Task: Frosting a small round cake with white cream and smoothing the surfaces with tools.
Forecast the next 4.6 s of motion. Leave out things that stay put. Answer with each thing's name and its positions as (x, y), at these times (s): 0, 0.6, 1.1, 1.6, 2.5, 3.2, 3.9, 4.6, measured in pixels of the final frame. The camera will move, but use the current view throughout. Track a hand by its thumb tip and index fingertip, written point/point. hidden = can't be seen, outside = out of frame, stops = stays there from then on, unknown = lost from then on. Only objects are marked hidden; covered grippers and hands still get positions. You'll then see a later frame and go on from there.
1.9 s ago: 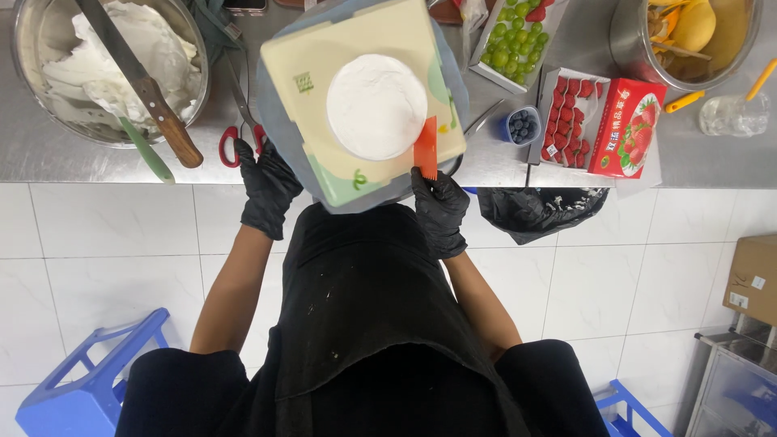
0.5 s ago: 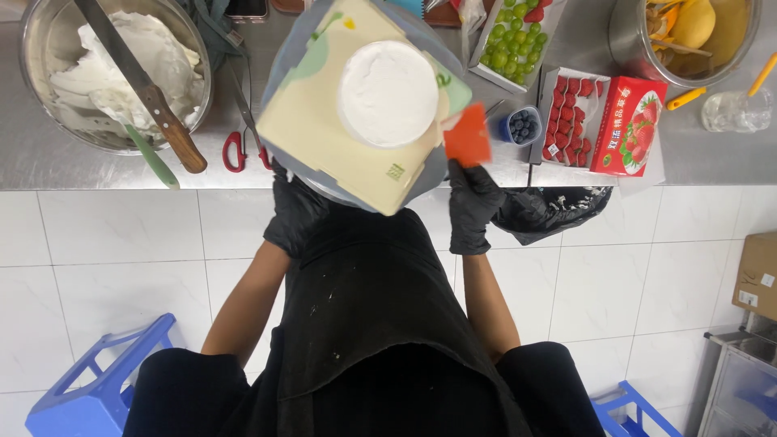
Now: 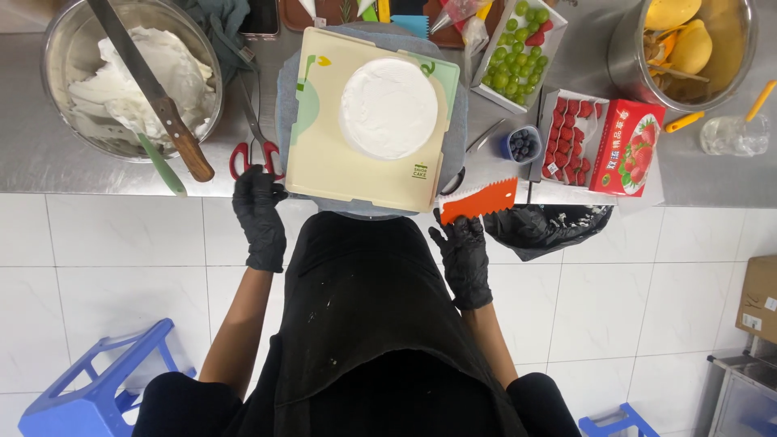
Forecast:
orange serrated cake scraper: (478, 200) (464, 194) (487, 149) (387, 135) (424, 101) (400, 108) (379, 124) (386, 121)
white frosted cake on square board: (387, 108) (382, 113) (393, 109) (400, 123) (398, 128) (392, 126) (388, 121) (394, 118)
left hand: (265, 177)/(262, 167) (302, 191)/(295, 195) (265, 176)/(317, 170) (251, 175)/(306, 161) (251, 181)/(305, 167) (264, 178)/(316, 171) (275, 185)/(314, 170) (242, 174)/(293, 156)
right hand: (463, 220)/(461, 209) (456, 218)/(455, 208) (501, 176)/(500, 164) (416, 142)/(419, 136) (445, 115)/(450, 109) (424, 118)/(430, 115) (407, 128)/(413, 120) (415, 122)/(424, 112)

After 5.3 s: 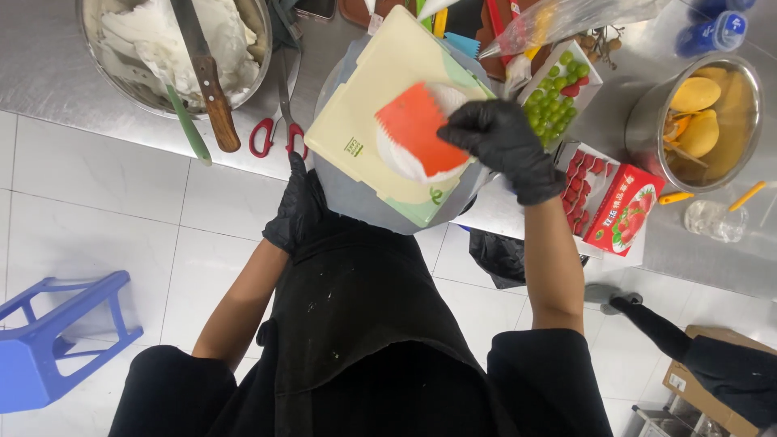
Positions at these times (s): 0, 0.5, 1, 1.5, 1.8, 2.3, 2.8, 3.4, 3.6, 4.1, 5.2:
orange serrated cake scraper: (421, 129) (463, 75) (440, 176) (439, 169) (441, 165) (442, 167) (447, 160) (442, 165) (439, 163) (442, 168) (510, 173)
white frosted cake on square board: (425, 132) (421, 129) (420, 121) (420, 119) (421, 118) (420, 124) (423, 119) (415, 124) (412, 121) (416, 127) (407, 126)
turntable covered with grey cloth: (407, 134) (399, 129) (400, 119) (400, 124) (400, 126) (399, 124) (400, 126) (398, 122) (394, 124) (388, 126) (388, 121)
left hand: (292, 153)/(335, 160) (331, 197)/(325, 169) (315, 173)/(339, 178) (304, 159)/(343, 162) (311, 154)/(344, 156) (284, 141)/(337, 147) (256, 134)/(303, 119) (279, 136)/(327, 128) (276, 136)/(324, 130) (305, 148)/(325, 139) (265, 141)/(309, 140)
right hand: (449, 137)/(456, 127) (481, 95)/(487, 91) (460, 188)/(463, 185) (454, 179)/(460, 182) (456, 177)/(460, 180) (456, 180)/(460, 183) (460, 174)/(465, 178) (457, 179)/(460, 181) (454, 176)/(458, 179) (456, 181)/(459, 184) (504, 200)/(505, 197)

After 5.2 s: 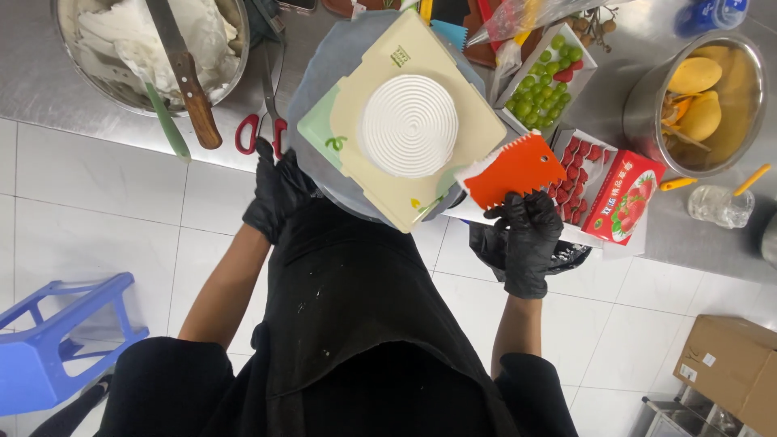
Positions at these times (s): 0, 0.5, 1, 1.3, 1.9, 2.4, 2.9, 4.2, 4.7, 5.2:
orange serrated cake scraper: (511, 171) (468, 158) (455, 160) (450, 161) (453, 159) (446, 164) (446, 162) (505, 170) (210, 3) outside
white frosted cake on square board: (408, 125) (413, 123) (410, 110) (409, 112) (414, 109) (407, 110) (410, 108) (398, 103) (441, 121) (421, 89)
turntable covered with grey cloth: (388, 120) (388, 124) (389, 118) (398, 116) (391, 118) (391, 115) (390, 120) (382, 107) (415, 129) (401, 101)
left hand: (266, 143)/(310, 141) (308, 166)/(325, 158) (316, 163)/(338, 159) (315, 157)/(338, 151) (293, 147)/(315, 142) (278, 128)/(318, 125) (297, 147)/(328, 143) (330, 164)/(355, 160) (340, 172)/(371, 190) (322, 161)/(362, 171)
right hand: (505, 198)/(506, 195) (456, 186)/(461, 186) (439, 186)/(441, 184) (432, 189)/(436, 186) (433, 187)/(435, 186) (427, 192)/(431, 186) (428, 189)/(432, 184) (481, 195)/(489, 194) (239, 15)/(240, 15) outside

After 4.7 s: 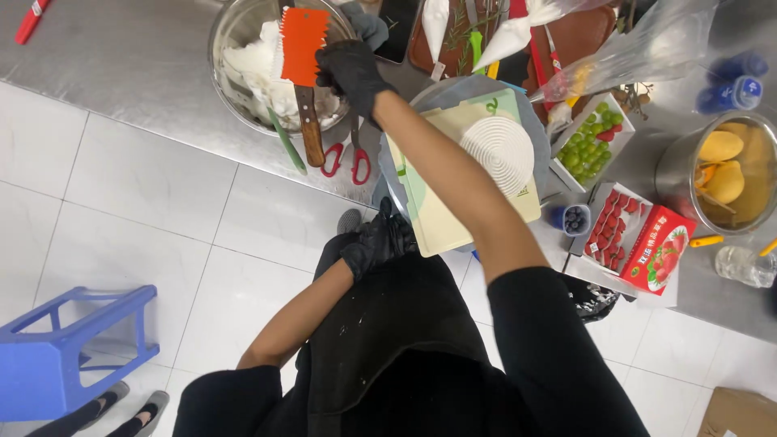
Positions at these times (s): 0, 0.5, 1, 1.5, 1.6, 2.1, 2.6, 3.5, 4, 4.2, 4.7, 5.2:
orange serrated cake scraper: (302, 46) (236, 71) stops
black plastic playing card: hidden hidden hidden (492, 54) (493, 55) (493, 53) (545, 37) (452, 232) (434, 236) (464, 248) (456, 258) (487, 210)
white frosted cake on square board: (495, 155) (483, 126) (483, 126) (483, 126) (483, 126) (483, 126) (483, 126) (424, 168) (423, 200) (423, 200) (423, 200) (424, 170)
turntable covered with grey cloth: (465, 161) (457, 136) (457, 136) (457, 136) (457, 136) (457, 136) (457, 136) (403, 167) (406, 190) (406, 190) (406, 190) (407, 168)
left hand: (385, 198)/(413, 217) (372, 187)/(406, 199) (349, 186)/(386, 180) (389, 216)/(394, 231) (391, 215)/(390, 225) (383, 206)/(388, 202) (353, 210)/(373, 216) (292, 179)/(306, 173) (386, 247)/(384, 226) (416, 270)/(422, 235) (424, 263)/(423, 261) (333, 226)/(355, 233)
right hand: (321, 57)/(321, 57) outside (486, 51)/(498, 27) (498, 79)/(503, 28) (501, 82)/(499, 34) (494, 68)/(503, 39) (568, 37)/(561, 38) (490, 238)/(492, 220) (448, 270)/(454, 221) (475, 262)/(479, 246) (475, 271)/(484, 265) (505, 215)/(507, 207)

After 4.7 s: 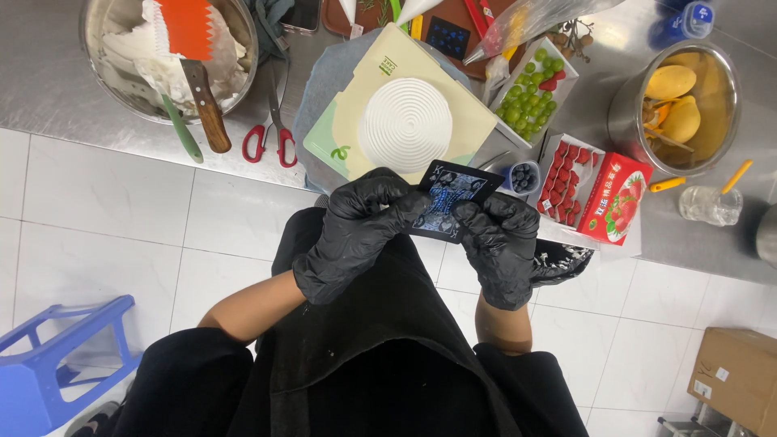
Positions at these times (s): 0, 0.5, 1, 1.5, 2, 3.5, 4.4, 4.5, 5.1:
black plastic playing card: (452, 202) (480, 155) (433, 155) (436, 151) (437, 158) (478, 148) (448, 160) stops
left hand: (418, 206)/(417, 204) (322, 194)/(345, 201) (280, 147)/(325, 141) (304, 154)/(328, 153) (287, 153)/(321, 149) (283, 161)/(326, 177) (273, 145)/(317, 143) (298, 163)/(329, 161) (324, 166)/(345, 167)
right hand: (473, 216)/(482, 208) (500, 158)/(501, 150) (445, 157)/(451, 156) (448, 152)/(460, 158) (449, 159)/(463, 166) (488, 160)/(493, 160) (446, 190)/(453, 172) (442, 192)/(448, 176) (443, 194)/(449, 178)

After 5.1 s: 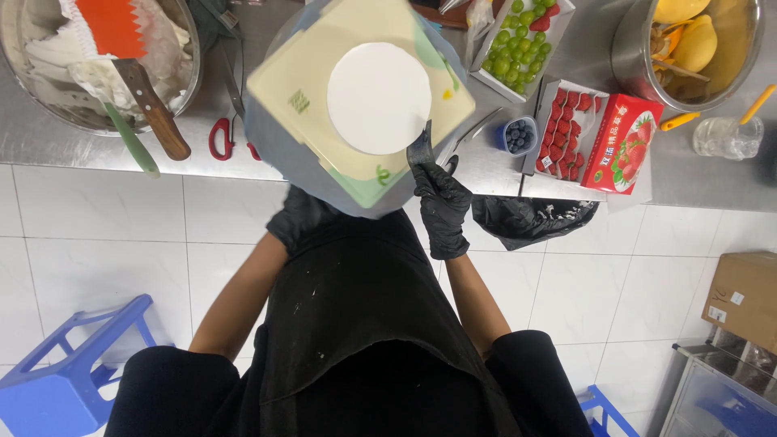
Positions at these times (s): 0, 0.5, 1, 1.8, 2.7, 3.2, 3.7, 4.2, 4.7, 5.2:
black plastic playing card: (421, 149) (417, 148) (418, 152) (419, 154) (427, 152) (435, 153) (548, 118) (407, 137) (426, 120) (426, 107)
white frosted cake on square board: (379, 98) (371, 96) (373, 100) (378, 100) (387, 100) (388, 100) (402, 102) (425, 100) (416, 114) (414, 116)
turntable covered with grey cloth: (357, 107) (365, 102) (358, 107) (356, 107) (360, 104) (374, 105) (386, 105) (395, 111) (386, 121) (389, 121)
left hand: (293, 159)/(319, 155) (251, 141)/(293, 134) (261, 147)/(296, 141) (271, 143)/(298, 135) (286, 150)/(313, 146) (289, 156)/(320, 147) (308, 166)/(334, 157) (289, 173)/(326, 167) (289, 181)/(334, 170) (262, 175)/(310, 166)
right hand: (420, 181)/(424, 164) (416, 176)/(421, 162) (418, 179)/(421, 165) (418, 181)/(423, 165) (426, 179)/(430, 165) (433, 182)/(439, 171) (564, 137)/(557, 138) (426, 136)/(433, 125) (446, 116)/(452, 108) (440, 116)/(448, 110)

